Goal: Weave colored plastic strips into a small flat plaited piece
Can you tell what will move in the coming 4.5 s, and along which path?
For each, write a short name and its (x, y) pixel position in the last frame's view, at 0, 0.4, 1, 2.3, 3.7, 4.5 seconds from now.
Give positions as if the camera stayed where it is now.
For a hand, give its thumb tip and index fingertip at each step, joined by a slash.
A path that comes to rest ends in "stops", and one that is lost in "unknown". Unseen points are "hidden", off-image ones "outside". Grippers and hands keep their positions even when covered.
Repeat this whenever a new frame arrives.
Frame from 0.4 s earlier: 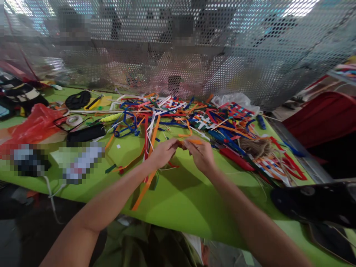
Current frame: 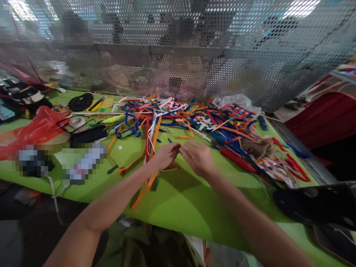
orange plastic strip: (162, 161) (163, 159) (163, 158) (207, 130) (219, 127) (209, 132)
right hand: (180, 148)/(183, 156) (180, 147)/(184, 157) (185, 140)/(181, 145) (206, 126)/(205, 134) (184, 138)/(183, 145) (184, 138)/(183, 146)

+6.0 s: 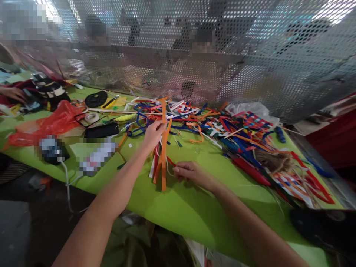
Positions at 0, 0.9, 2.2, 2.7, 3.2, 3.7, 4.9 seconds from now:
orange plastic strip: (164, 145) (176, 165) stops
blue plastic strip: (140, 121) (139, 120) (140, 114) (178, 128) (188, 138) (199, 134) (197, 135)
left hand: (165, 124)/(167, 122) (148, 126)/(153, 123) (132, 102)/(134, 99) (181, 132)/(186, 118) (186, 146)/(193, 134) (188, 144)/(192, 138) (184, 143)/(187, 143)
right hand: (172, 167)/(176, 177) (180, 156)/(176, 157) (184, 150)/(180, 150) (183, 128)/(180, 127) (189, 139)/(191, 141) (207, 126)/(210, 128) (198, 131)/(200, 133)

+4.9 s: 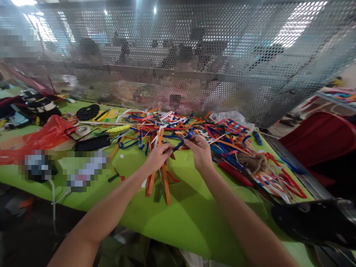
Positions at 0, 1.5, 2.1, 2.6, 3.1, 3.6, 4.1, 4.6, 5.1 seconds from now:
blue plastic strip: (182, 142) (190, 139) (191, 139) (197, 138) (191, 143) (181, 161) (148, 176) stops
blue plastic strip: hidden hidden hidden hidden hidden hidden (139, 140) (147, 129) (175, 144)
left hand: (172, 151)/(175, 150) (166, 150)/(174, 148) (163, 147)/(170, 146) (165, 148)/(169, 148) (167, 154)/(165, 157) (148, 134)/(150, 139) (141, 139)/(137, 141) (148, 135)/(149, 133) (171, 153)/(173, 150)
right hand: (182, 139)/(185, 141) (182, 139)/(183, 140) (191, 135)/(192, 138) (203, 132)/(206, 136) (200, 131)/(202, 135) (184, 138)/(183, 138) (171, 149)/(170, 145) (172, 146)/(170, 145) (180, 139)/(179, 144)

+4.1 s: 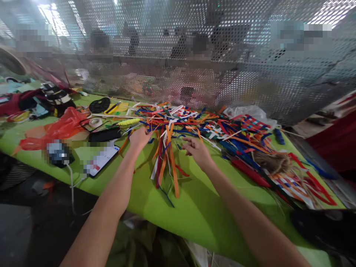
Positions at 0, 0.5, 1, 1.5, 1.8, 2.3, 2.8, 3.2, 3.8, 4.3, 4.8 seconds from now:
blue plastic strip: (149, 134) (158, 124) (186, 140) (189, 142) (187, 148) (180, 148) (176, 154) (176, 161) (158, 170) (161, 167) (176, 162)
left hand: (151, 133)/(147, 135) (159, 129)/(160, 128) (182, 148)/(184, 146) (184, 149)/(185, 150) (181, 135)/(184, 138) (179, 134)/(176, 136) (181, 142)/(185, 143) (183, 150)/(191, 150) (187, 149)/(185, 151) (190, 149)/(185, 152) (185, 142)/(183, 150)
right hand: (181, 145)/(180, 140) (183, 141)/(181, 141) (192, 135)/(191, 140) (195, 134)/(193, 141) (183, 141)/(184, 145) (181, 156)/(180, 154) (182, 156)/(182, 159) (195, 128)/(194, 133) (187, 139)/(188, 141) (189, 138)/(191, 148) (189, 144)/(184, 143)

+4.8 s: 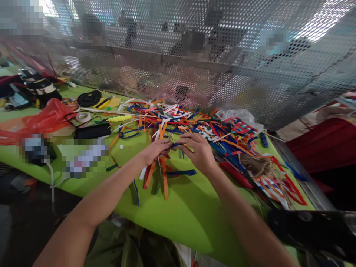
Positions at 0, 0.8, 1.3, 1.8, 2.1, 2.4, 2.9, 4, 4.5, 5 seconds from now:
blue plastic strip: (166, 162) (166, 165) (168, 166) (168, 169) (165, 170) (163, 164) (175, 146) (171, 157) (182, 143) (181, 143)
left hand: (176, 141)/(173, 149) (171, 146)/(171, 151) (172, 146)/(175, 148) (174, 144)/(174, 150) (173, 146)/(170, 152) (175, 146)/(175, 150) (178, 146)/(175, 152) (182, 149)/(179, 156) (179, 148)/(177, 152) (177, 147)/(175, 152)
right hand: (179, 144)/(175, 142) (178, 146)/(178, 153) (179, 146)/(180, 153) (183, 138)/(185, 141) (176, 144)/(178, 146) (183, 140)/(186, 144) (180, 140)/(183, 145) (179, 146)/(182, 146) stops

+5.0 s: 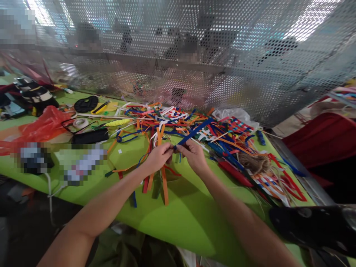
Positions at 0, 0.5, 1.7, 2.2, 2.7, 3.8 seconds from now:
blue plastic strip: (179, 145) (188, 138) (205, 131) (196, 136) (192, 140) (164, 135)
left hand: (175, 149)/(173, 154) (175, 148)/(175, 152) (171, 148)/(176, 147) (170, 148)/(172, 149) (179, 154)/(176, 159) (168, 135)/(172, 136)
right hand: (176, 145)/(179, 149) (180, 140)/(183, 145) (189, 134)/(190, 141) (190, 134)/(195, 142) (191, 134)/(194, 141) (169, 148)/(168, 153)

